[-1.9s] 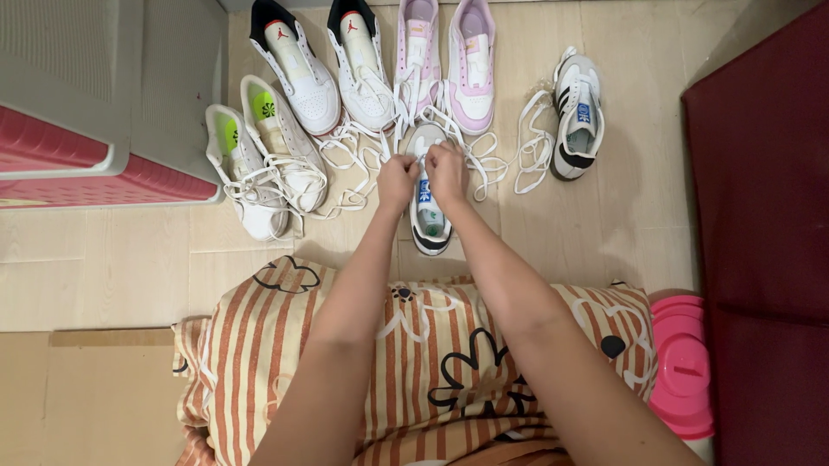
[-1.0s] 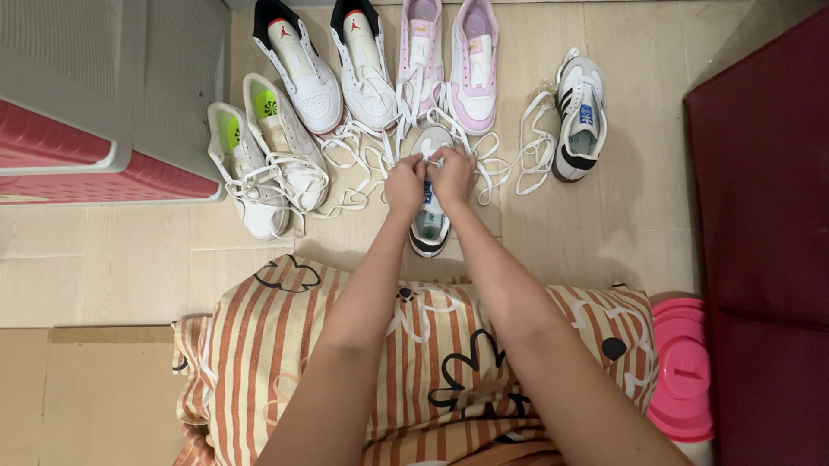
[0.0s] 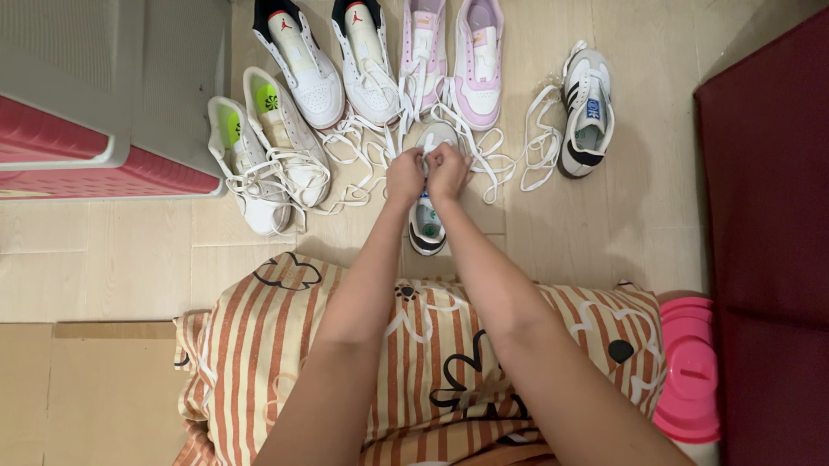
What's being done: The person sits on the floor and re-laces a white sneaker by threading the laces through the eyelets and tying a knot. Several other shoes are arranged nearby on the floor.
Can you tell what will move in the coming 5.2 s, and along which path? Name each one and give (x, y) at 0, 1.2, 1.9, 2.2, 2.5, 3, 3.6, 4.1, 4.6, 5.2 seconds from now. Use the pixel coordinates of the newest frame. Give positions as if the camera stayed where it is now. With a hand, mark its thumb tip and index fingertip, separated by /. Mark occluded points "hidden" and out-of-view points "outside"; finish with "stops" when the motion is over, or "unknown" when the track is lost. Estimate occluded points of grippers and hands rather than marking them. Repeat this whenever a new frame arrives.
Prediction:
left hand: (420, 156)/(421, 151) (417, 156)/(419, 151) (420, 157)/(420, 153) (422, 162)/(420, 157) (423, 174)/(420, 159) (417, 165)/(420, 155) (420, 171)/(422, 154) (421, 172)/(421, 159) (416, 165)/(417, 156) (414, 159)/(417, 151)

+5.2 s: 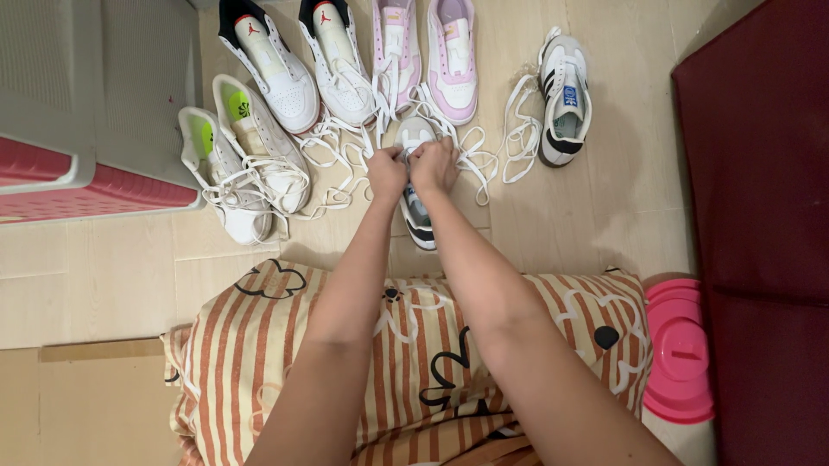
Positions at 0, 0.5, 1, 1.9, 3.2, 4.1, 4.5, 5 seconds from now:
white shoelace: (405, 157) (408, 153) (410, 153) (409, 155) (394, 143) (379, 143) (377, 149) (344, 146)
left hand: (398, 158)/(400, 149) (403, 158)/(402, 149) (409, 157)/(404, 149) (410, 157)/(405, 148) (375, 132)/(371, 131) (345, 107)/(346, 109) (328, 119)/(329, 117) (206, 111)/(209, 112)
right hand: (413, 159)/(415, 157) (417, 160)/(416, 159) (414, 154)/(415, 153) (416, 154)/(417, 153) (418, 160)/(419, 152) (416, 193)/(420, 174) (433, 199)/(439, 171) (432, 199)/(438, 171)

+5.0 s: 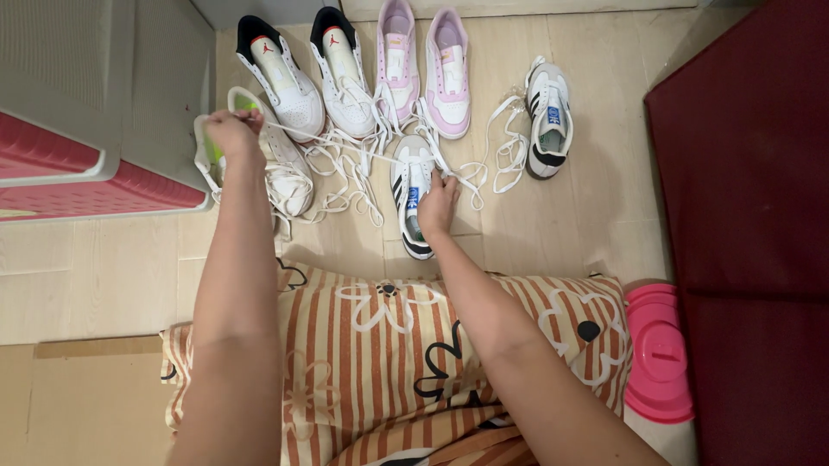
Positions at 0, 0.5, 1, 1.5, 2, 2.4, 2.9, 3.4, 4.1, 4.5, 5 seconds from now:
white shoelace: (347, 148) (372, 161) (415, 154) (419, 115) (407, 117) (409, 135) (424, 163) (399, 167) (401, 167) (409, 166) (396, 164)
left hand: (225, 110)/(227, 111) (337, 129)/(340, 129) (400, 162)/(396, 151) (419, 124)/(419, 118) (320, 114)/(329, 119) (293, 119)/(301, 129) (335, 146)/(339, 151) (400, 171)/(399, 145) (403, 177)/(403, 169) (405, 173)/(407, 174) (353, 146)/(359, 145)
right hand: (427, 196)/(434, 170) (422, 170)/(433, 168) (448, 134)/(447, 135) (428, 97)/(426, 103) (486, 114)/(487, 117) (503, 140)/(505, 141) (498, 135)/(494, 132) (409, 166)/(414, 161) (411, 170)/(410, 167) (414, 169)/(416, 157) (445, 158)/(448, 152)

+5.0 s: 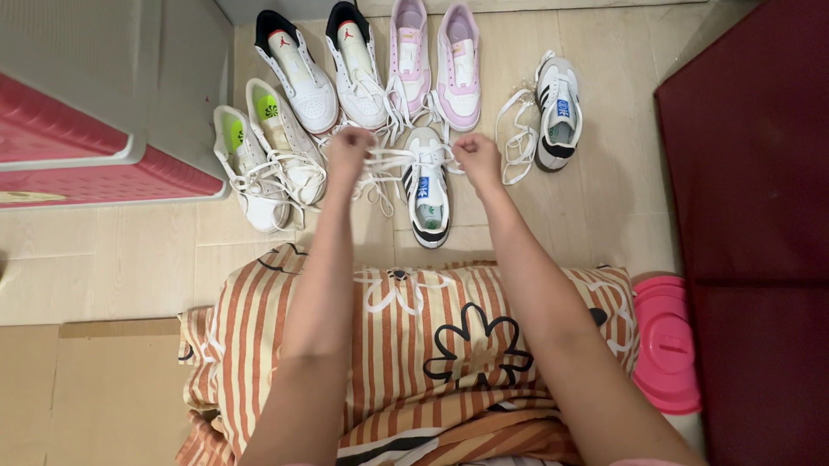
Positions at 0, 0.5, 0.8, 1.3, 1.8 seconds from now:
white shoelace: (405, 155) (399, 151) (384, 152) (424, 150) (430, 153)
left hand: (364, 136)/(369, 136) (316, 112)/(319, 114) (355, 123)/(357, 126) (416, 144)/(414, 145) (427, 153)/(424, 155)
right hand: (454, 150)/(456, 144) (439, 160)/(441, 153) (378, 189)/(378, 184) (436, 155)/(443, 149) (436, 159)/(443, 149)

